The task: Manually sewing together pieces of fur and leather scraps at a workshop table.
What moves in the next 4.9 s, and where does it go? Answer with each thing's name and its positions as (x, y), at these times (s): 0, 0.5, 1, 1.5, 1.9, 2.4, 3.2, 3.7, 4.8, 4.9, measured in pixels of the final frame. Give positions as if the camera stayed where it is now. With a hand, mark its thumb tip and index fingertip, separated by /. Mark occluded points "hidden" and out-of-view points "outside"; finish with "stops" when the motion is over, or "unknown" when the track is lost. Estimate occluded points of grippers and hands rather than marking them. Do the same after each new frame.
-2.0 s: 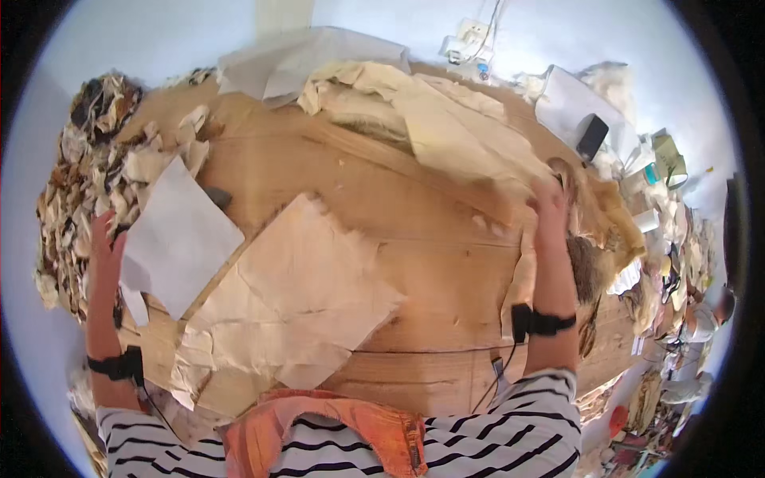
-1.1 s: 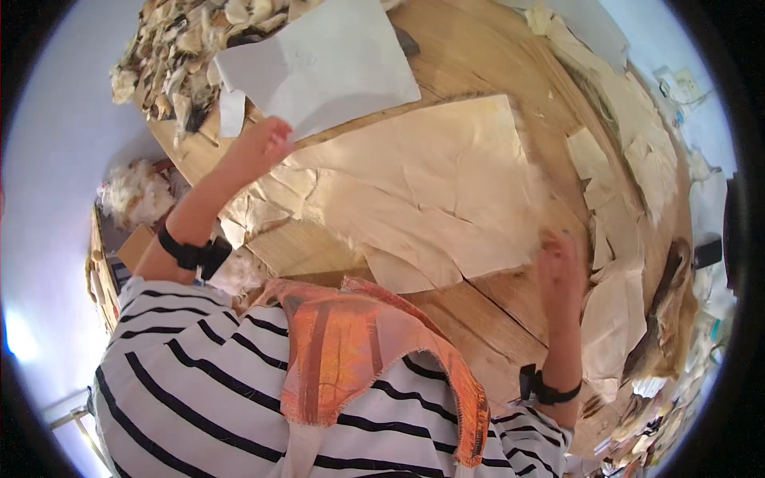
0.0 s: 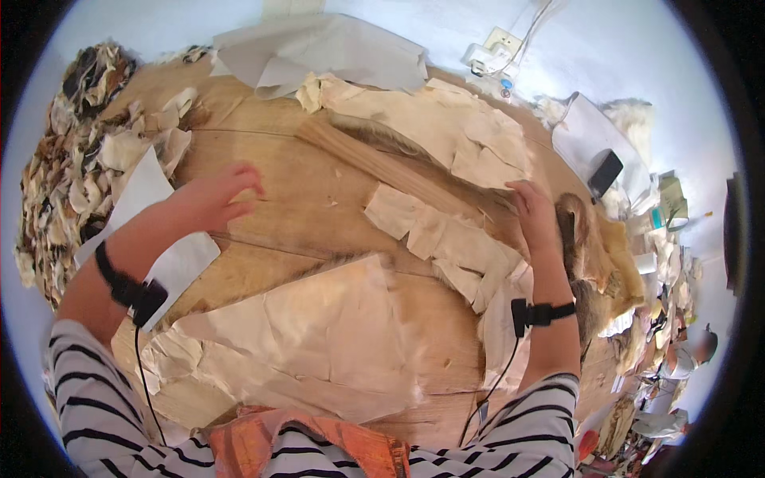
irregular cream stitched fur piece with a flap: (430, 125) (431, 162) (398, 237) (289, 386) (294, 373) (316, 354) (291, 360) stops
sewing needle: hidden hidden hidden hidden hidden hidden hidden (604, 426) (210, 477) (175, 467)
left hand: (244, 213)/(255, 195) (327, 140)/(337, 126) (227, 185)/(242, 170) (216, 423)/(227, 417) (261, 407)/(285, 391) (311, 400)/(331, 382) (341, 397)/(339, 358) (339, 403)/(349, 367) (199, 474)/(212, 471) (168, 464)/(179, 463)
right hand: (516, 197)/(511, 184) (518, 277)/(513, 262) (537, 303)/(533, 282) (389, 444)/(374, 435) (393, 422)/(396, 407) (347, 416)/(341, 398) (613, 327)/(611, 323) (608, 416)/(610, 412) outside/(207, 474) (174, 470)/(170, 463)

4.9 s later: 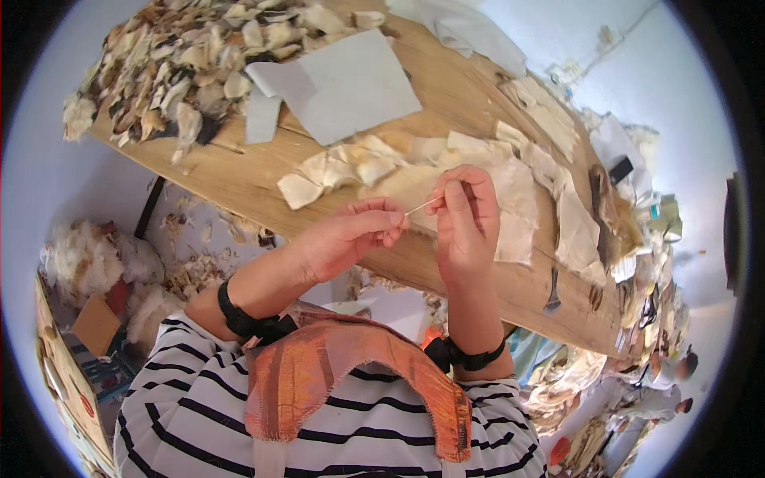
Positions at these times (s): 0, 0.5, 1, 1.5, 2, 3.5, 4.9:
sewing needle: (422, 206) (217, 150) (186, 150) (198, 159) (208, 161) (215, 141) (211, 157)
left hand: (396, 215)/(402, 220) (208, 168)/(214, 170) (179, 162)/(188, 161) (191, 170)/(191, 172) (203, 178)/(201, 179) (207, 149)/(215, 151) (205, 164)/(213, 170)
right hand: (452, 185)/(449, 178) (230, 117)/(231, 110) (187, 131)/(187, 126) (205, 140)/(206, 137) (217, 140)/(217, 136) (218, 138)/(216, 139) (221, 130)/(218, 132)

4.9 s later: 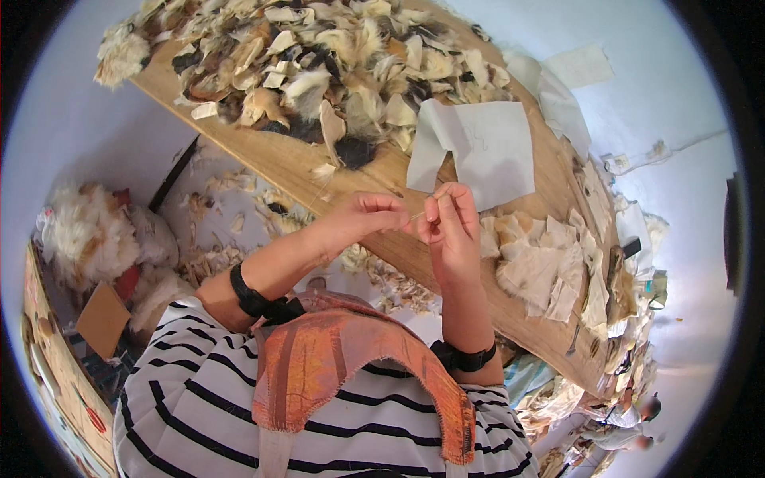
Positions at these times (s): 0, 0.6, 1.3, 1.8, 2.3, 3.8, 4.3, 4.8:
sewing needle: (418, 216) (411, 214) (392, 240) (367, 281) (426, 371) (371, 347) (408, 373) (430, 385)
thin white sewing thread: hidden hidden hidden hidden hidden (369, 355) (340, 336) (370, 382)
left hand: (404, 219)/(407, 226) (387, 220)/(394, 227) (309, 218)/(306, 204) (300, 233)/(301, 238) (314, 225)/(301, 202) (387, 389)/(395, 388) (304, 330)/(321, 333) (364, 405)/(378, 346)
right hand: (446, 196)/(440, 195) (447, 195)/(441, 192) (412, 211)/(407, 207) (379, 274)/(371, 270) (445, 362)/(439, 359) (385, 347)/(380, 337) (414, 369)/(411, 369) (433, 382)/(432, 380)

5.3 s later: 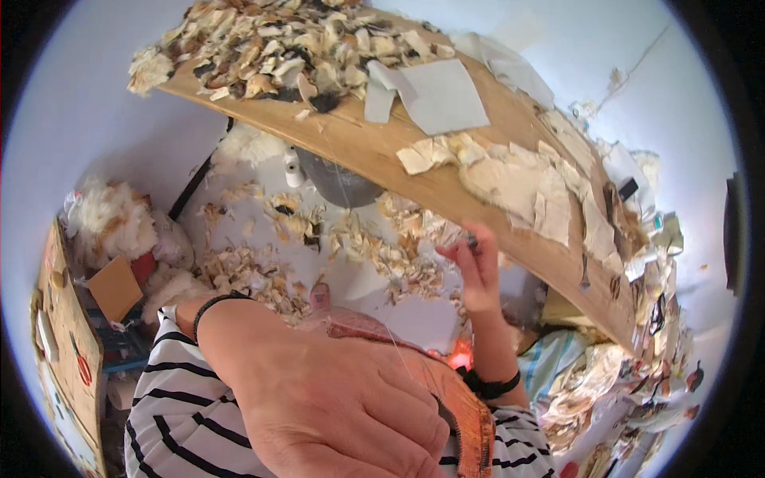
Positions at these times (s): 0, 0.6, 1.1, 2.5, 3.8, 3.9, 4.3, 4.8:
sewing needle: (452, 244) (476, 258) (446, 262) (452, 240) (457, 235) (457, 236) (453, 236) (445, 232)
thin white sewing thread: (392, 341) (428, 255) (441, 219) (447, 233) (446, 235) (445, 235) (440, 238) (439, 227)
left hand: outside (401, 461)/(420, 439) (429, 218)/(435, 223) (441, 225)/(455, 247) (439, 238)/(444, 250) (438, 238)/(442, 252) (437, 247)/(436, 252) (429, 223)/(429, 245)
right hand: (460, 248)/(462, 227) (536, 228)/(523, 222) (499, 213)/(483, 213) (483, 218)/(469, 216) (489, 212)/(477, 208) (492, 213)/(481, 208) (494, 211)/(483, 208) (480, 214)/(470, 211)

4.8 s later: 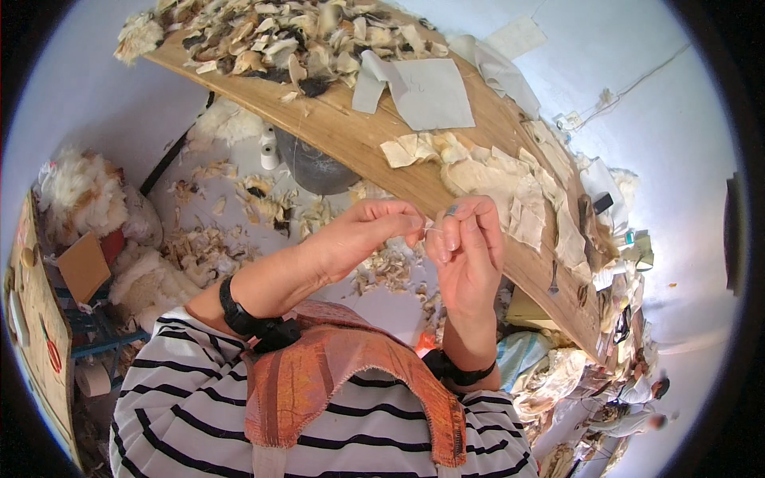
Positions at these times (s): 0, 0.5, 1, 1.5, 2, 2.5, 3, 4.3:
sewing needle: (435, 231) (454, 226) (442, 215) (441, 217) (451, 215) (458, 211) (440, 214) (438, 214)
left hand: (417, 220)/(415, 242) (405, 193)/(423, 238) (424, 230)/(428, 198) (430, 238)/(428, 228) (428, 257)/(428, 248) (411, 252)/(436, 223) (416, 211)/(427, 209) (410, 215)/(411, 218)
right hand: (471, 216)/(461, 212) (477, 212)/(466, 205) (471, 207)/(465, 201) (458, 213)/(451, 209) (461, 213)/(452, 208) (460, 212)/(455, 210) (446, 213)/(440, 210) (435, 216)/(426, 215)

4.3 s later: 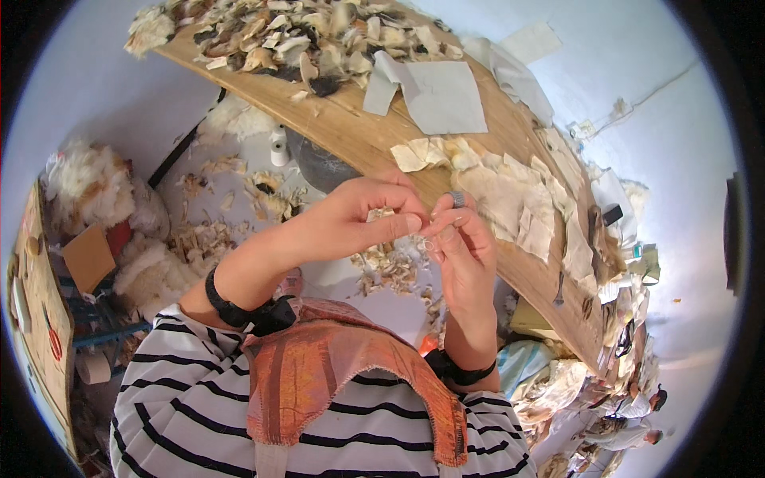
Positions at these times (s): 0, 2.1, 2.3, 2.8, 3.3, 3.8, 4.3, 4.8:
sewing needle: (445, 227) (444, 237) (443, 240) (444, 248) (420, 215) (430, 247) (386, 239) hidden
thin white sewing thread: (424, 231) (429, 249) (430, 251) (415, 222) (413, 216) (347, 197) (394, 232) (440, 388)
right hand: (441, 230)/(433, 228) (442, 237)/(431, 236) (445, 239)/(433, 238) (455, 240)/(442, 239) (442, 211)/(431, 204) (447, 233)/(435, 234) (378, 252)/(382, 246) (416, 308)/(422, 278)

